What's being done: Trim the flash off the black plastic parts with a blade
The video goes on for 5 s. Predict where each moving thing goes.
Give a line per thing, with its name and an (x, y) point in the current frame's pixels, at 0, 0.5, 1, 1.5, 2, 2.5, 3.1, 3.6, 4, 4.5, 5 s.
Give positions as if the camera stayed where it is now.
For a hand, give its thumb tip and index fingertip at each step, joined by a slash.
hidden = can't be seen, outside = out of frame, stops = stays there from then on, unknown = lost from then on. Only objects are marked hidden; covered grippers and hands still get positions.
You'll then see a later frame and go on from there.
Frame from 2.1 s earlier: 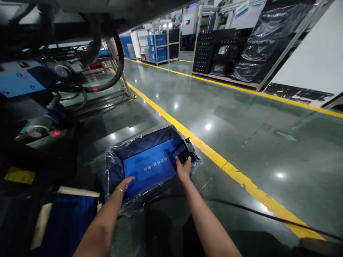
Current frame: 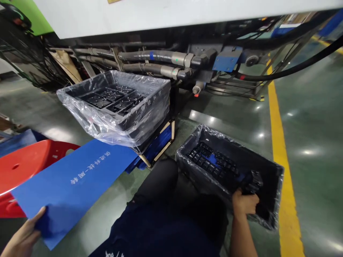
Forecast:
handful of black plastic parts: (251, 183) (251, 184) (257, 185) (260, 192) (262, 195) (230, 174) (256, 196) (272, 233) (259, 212) (268, 214) (271, 206)
right hand: (238, 188)/(252, 194) (240, 189)/(251, 194) (244, 187)/(253, 195) (247, 190)/(252, 196) (249, 192)/(254, 198) (232, 183)/(236, 177) (252, 202)/(258, 202) (281, 244)/(269, 240) (263, 211)/(258, 210) (263, 219)/(265, 218) (272, 216)/(264, 212)

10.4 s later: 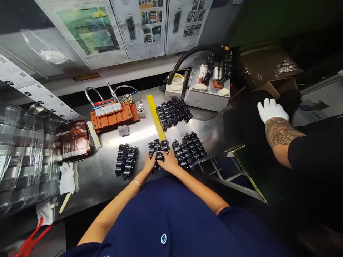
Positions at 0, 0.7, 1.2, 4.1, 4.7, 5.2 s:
small stack of black plastic parts: (127, 161) (127, 161) (129, 157) (158, 153) stops
stack of black plastic parts: (159, 151) (171, 144) stops
large stack of black plastic parts: (189, 151) (195, 146) stops
slim utility knife: (65, 203) (65, 203) (65, 203) (65, 203) (81, 203) (104, 202)
left hand: (156, 153)/(155, 152) (167, 151)/(166, 142) (136, 162)/(120, 152) (90, 183)/(93, 178) (95, 199)/(100, 194) (122, 216)/(124, 216)
right hand: (158, 161)/(162, 152) (192, 155)/(198, 149) (190, 162)/(193, 157) (130, 196)/(131, 192) (122, 195)/(125, 192) (135, 178)/(138, 175)

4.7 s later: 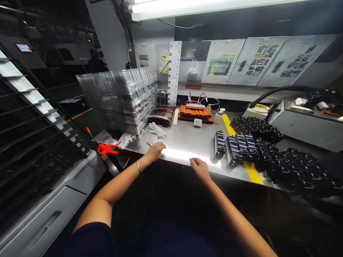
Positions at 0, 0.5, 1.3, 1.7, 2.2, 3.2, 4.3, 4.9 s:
black plastic part with grey strip: (218, 145) (214, 143) (192, 176) (198, 177) (191, 176) stops
slim utility knife: (152, 145) (172, 153) (218, 172) (215, 167) (210, 169) (212, 174) (215, 176) (215, 185)
left hand: (161, 151)/(165, 151) (185, 178)/(191, 176) (183, 180)/(183, 184) (196, 180)/(195, 181) (189, 178)/(187, 174) stops
right hand: (189, 160)/(187, 164) (213, 148)/(214, 151) (207, 176)/(204, 181) (215, 168)/(211, 168) (198, 163)/(202, 169) (199, 172)/(206, 178) (200, 172)/(205, 179) (200, 176)/(203, 185)

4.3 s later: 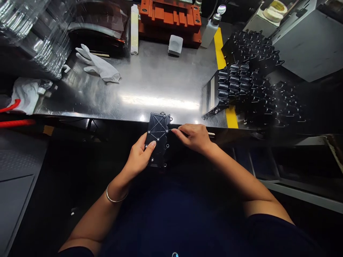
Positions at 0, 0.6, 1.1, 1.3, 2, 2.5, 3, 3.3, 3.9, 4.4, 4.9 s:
black plastic part with grey strip: (159, 139) (160, 139) (155, 154) (143, 154) (143, 165) (137, 152) (117, 149) (122, 153) (114, 149) (132, 151) (128, 150)
slim utility knife: (192, 133) (190, 143) (189, 148) (178, 152) (162, 161) (176, 155) (160, 154) (160, 154) (161, 159) (162, 172) (157, 173)
left hand: (156, 141)/(155, 132) (158, 142)/(157, 133) (135, 159)/(131, 142) (139, 161)/(140, 148) (145, 158)/(143, 150) (148, 162)/(146, 150) (133, 145)/(119, 139) (141, 150)/(118, 142) (129, 149)/(116, 140) (128, 146)/(131, 145) (127, 145)/(128, 142)
right hand: (173, 130)/(179, 135) (172, 135)/(175, 143) (173, 157)/(172, 148) (164, 156)/(164, 145) (159, 161)/(157, 165) (161, 158)/(162, 148) (158, 153)/(157, 152) (156, 155)/(155, 156) (160, 160)/(156, 159) (157, 177)/(153, 175) (149, 179)/(146, 177)

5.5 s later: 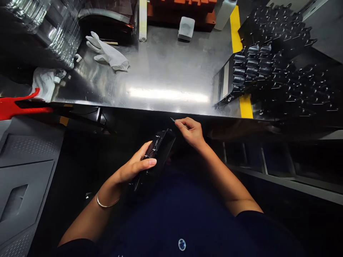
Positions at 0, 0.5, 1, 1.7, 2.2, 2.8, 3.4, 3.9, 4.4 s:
black plastic part with grey strip: (154, 158) (152, 173) (156, 158) (163, 145) (165, 149) (165, 149) (168, 157) (169, 156) (169, 148)
slim utility knife: (178, 124) (194, 137) (187, 137) (198, 143) (200, 143) (200, 142) (199, 154) (199, 144) (196, 145)
left hand: (153, 155)/(158, 142) (152, 163)/(158, 163) (159, 154)/(165, 145) (161, 157)/(153, 139) (161, 160)/(155, 139) (155, 153)/(155, 141) (152, 158)/(161, 152) (161, 159)/(168, 148) (161, 154)/(166, 141)
right hand: (175, 126)/(174, 128) (181, 151)/(179, 148) (177, 131)/(172, 136) (177, 150)/(188, 150) (180, 156)/(191, 151) (190, 142)/(189, 150) (189, 164)/(204, 165) (185, 172)/(193, 155) (185, 161)/(187, 153)

